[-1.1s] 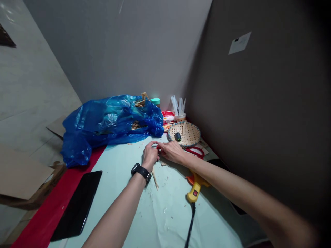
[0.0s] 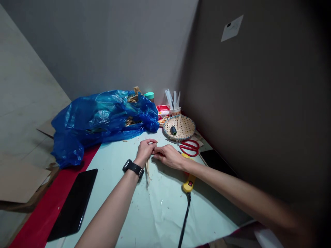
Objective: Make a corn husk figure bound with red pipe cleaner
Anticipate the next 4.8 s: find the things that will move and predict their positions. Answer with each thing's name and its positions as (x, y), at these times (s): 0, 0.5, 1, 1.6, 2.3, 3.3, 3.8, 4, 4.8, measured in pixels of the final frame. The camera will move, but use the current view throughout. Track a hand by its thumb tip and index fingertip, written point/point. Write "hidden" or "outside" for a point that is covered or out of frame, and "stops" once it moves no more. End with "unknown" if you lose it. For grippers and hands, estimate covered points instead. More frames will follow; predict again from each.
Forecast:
corn husk figure with red pipe cleaner: (147, 167) (149, 163) (156, 158) stops
blue plastic bag: (102, 120) (102, 120) (102, 120) (102, 120) (102, 120) (99, 126) (99, 128) (100, 129) (105, 133)
long corn husk strip: hidden hidden hidden hidden hidden (153, 111) (146, 111) (159, 102) (179, 91)
left hand: (156, 146)/(157, 142) (156, 144)/(156, 142) (155, 146)/(156, 143) (111, 111)/(116, 114) (123, 112)/(124, 99) (146, 107)/(148, 110) (140, 111)/(144, 113) (141, 110)/(145, 112) (151, 114)/(150, 110)
right hand: (156, 156)/(157, 158) (161, 157)/(162, 159) (171, 160)/(169, 157) (147, 118)/(142, 118) (135, 96)/(134, 88) (145, 115)/(144, 116) (152, 111)/(152, 114) (166, 99)/(166, 105) (188, 93)/(187, 100)

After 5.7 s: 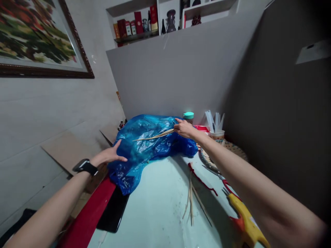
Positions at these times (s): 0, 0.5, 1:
blue plastic bag: (147, 145) (158, 136) (156, 136)
long corn husk strip: (158, 136) (162, 142) (160, 143)
right hand: (177, 129)/(176, 130) (180, 145)/(178, 148) (179, 143)/(177, 145)

